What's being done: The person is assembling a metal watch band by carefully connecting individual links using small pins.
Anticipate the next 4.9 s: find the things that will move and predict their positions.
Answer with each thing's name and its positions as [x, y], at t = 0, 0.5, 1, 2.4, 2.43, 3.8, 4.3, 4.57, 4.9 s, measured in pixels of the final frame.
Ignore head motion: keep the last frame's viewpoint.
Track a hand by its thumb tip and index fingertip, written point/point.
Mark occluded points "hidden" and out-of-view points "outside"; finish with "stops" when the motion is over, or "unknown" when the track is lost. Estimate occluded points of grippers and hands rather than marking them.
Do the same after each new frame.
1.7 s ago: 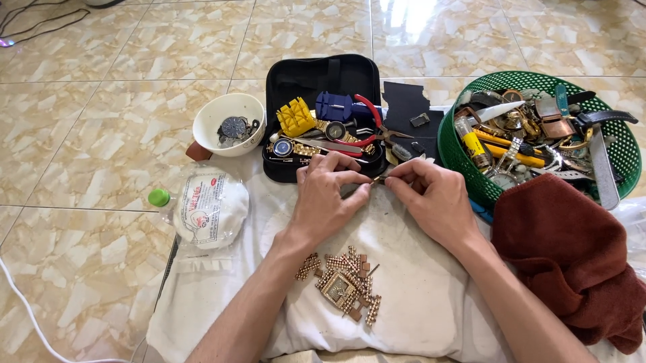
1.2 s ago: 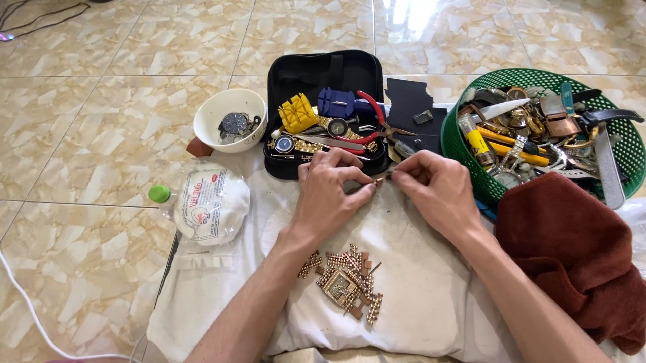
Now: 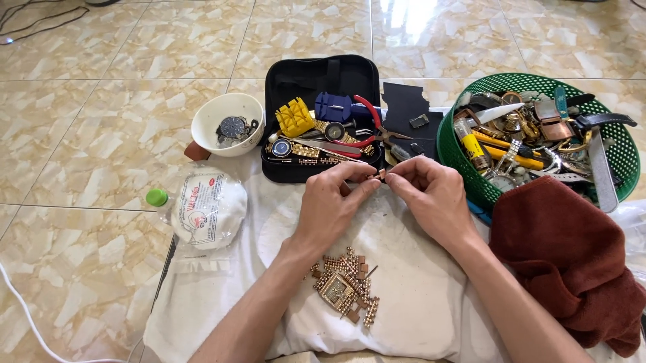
small rose-gold watch link: [378, 175] [368, 160] [336, 175] [342, 171] stops
small dark sandpaper scrap: [384, 177] [381, 180] [383, 181] hidden hidden [388, 190] hidden hidden hidden
left hand: [380, 183]/[380, 171] [368, 162]/[364, 156] [331, 177]/[332, 170] [302, 161]/[322, 150] [300, 159]/[321, 149] [319, 165]/[327, 158] [323, 170]/[332, 163] [342, 184]/[341, 201] [345, 202]/[350, 197]
right hand: [391, 178]/[388, 172] [390, 178]/[388, 172] [395, 181]/[391, 176] [385, 188]/[381, 189] [396, 182]/[392, 183] [390, 181]/[390, 178] [376, 177]/[348, 202] [360, 207]/[366, 190] [337, 255]/[340, 225]

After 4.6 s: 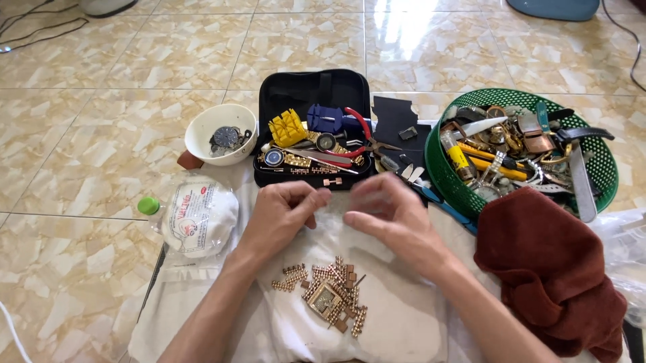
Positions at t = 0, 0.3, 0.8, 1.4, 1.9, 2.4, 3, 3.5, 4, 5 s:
bunch of gold band links with square watch case: [329, 293] [329, 293] [320, 256] [316, 253] [308, 237] [284, 232] [329, 238] [319, 231] [306, 225] [340, 252]
left hand: [331, 195]/[329, 212] [334, 213]/[338, 209] [327, 200]/[330, 197] [319, 201]/[323, 198] [310, 189]/[318, 187] [288, 173]/[301, 172] [331, 220]/[335, 211] [310, 207]/[327, 211] [318, 194]/[330, 189] [332, 216]/[340, 218]
right hand: [348, 219]/[354, 202] [325, 266]/[329, 236] [316, 267]/[310, 238] [312, 312]/[302, 239] [304, 248]/[311, 217] [280, 247]/[284, 228] [348, 253]/[342, 242] [324, 255]/[319, 244] [308, 248]/[305, 251] [373, 211]/[358, 203]

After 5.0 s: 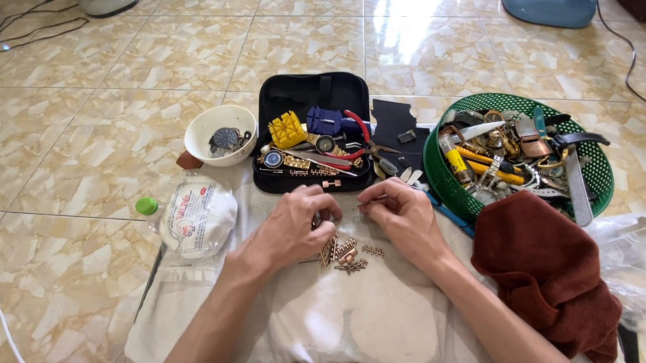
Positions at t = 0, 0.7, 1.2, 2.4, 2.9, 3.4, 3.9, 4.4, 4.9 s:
small rose-gold watch link: [361, 206] [352, 201] [351, 201] [349, 198] [355, 193] stops
small dark sandpaper scrap: hidden hidden hidden [391, 186] [367, 194] [363, 195] hidden hidden hidden
left hand: [332, 216]/[340, 218] [351, 211]/[353, 198] [351, 211]/[349, 199] [348, 209]/[348, 195] [354, 201]/[354, 187] stops
right hand: [372, 211]/[358, 203] [360, 211]/[355, 202] [385, 177]/[381, 188] [397, 193]/[399, 186] [376, 200]/[372, 189] [369, 200]/[366, 194] [372, 198]/[375, 196] [365, 202]/[368, 199] [367, 198]/[368, 198]

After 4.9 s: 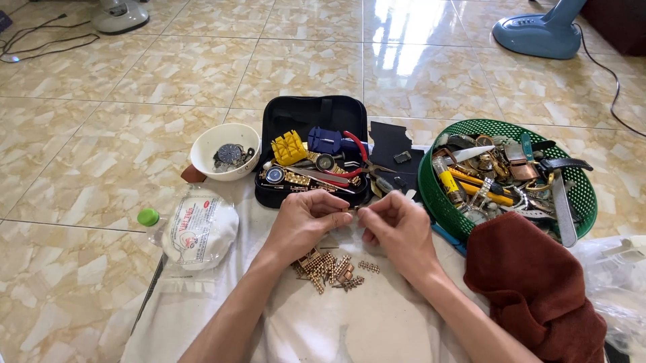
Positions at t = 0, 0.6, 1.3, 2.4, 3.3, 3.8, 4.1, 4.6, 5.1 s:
right hand: [363, 215]/[365, 215] [367, 215]/[367, 214] [376, 208]/[376, 208] [360, 215]/[362, 215] [365, 216]/[366, 214] [372, 207]/[369, 206] [365, 215]/[361, 203] [363, 216]/[355, 210] [358, 221]/[352, 215]

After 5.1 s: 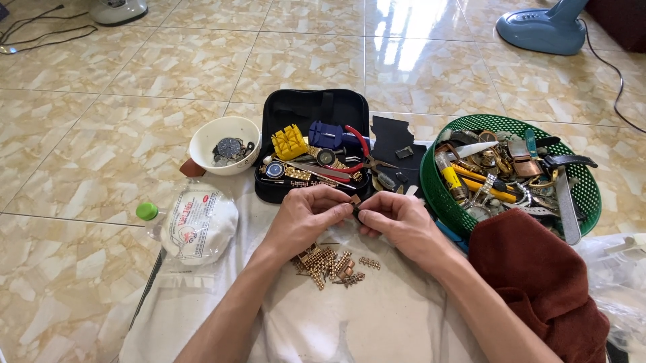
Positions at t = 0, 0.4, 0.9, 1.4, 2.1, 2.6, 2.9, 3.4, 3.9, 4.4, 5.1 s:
right hand: [359, 217]/[353, 211] [365, 212]/[361, 208] [363, 216]/[360, 212] [361, 211]/[358, 207] [364, 210]/[361, 204] [368, 208]/[364, 207] [373, 204]/[370, 203] [367, 208]/[365, 206] stops

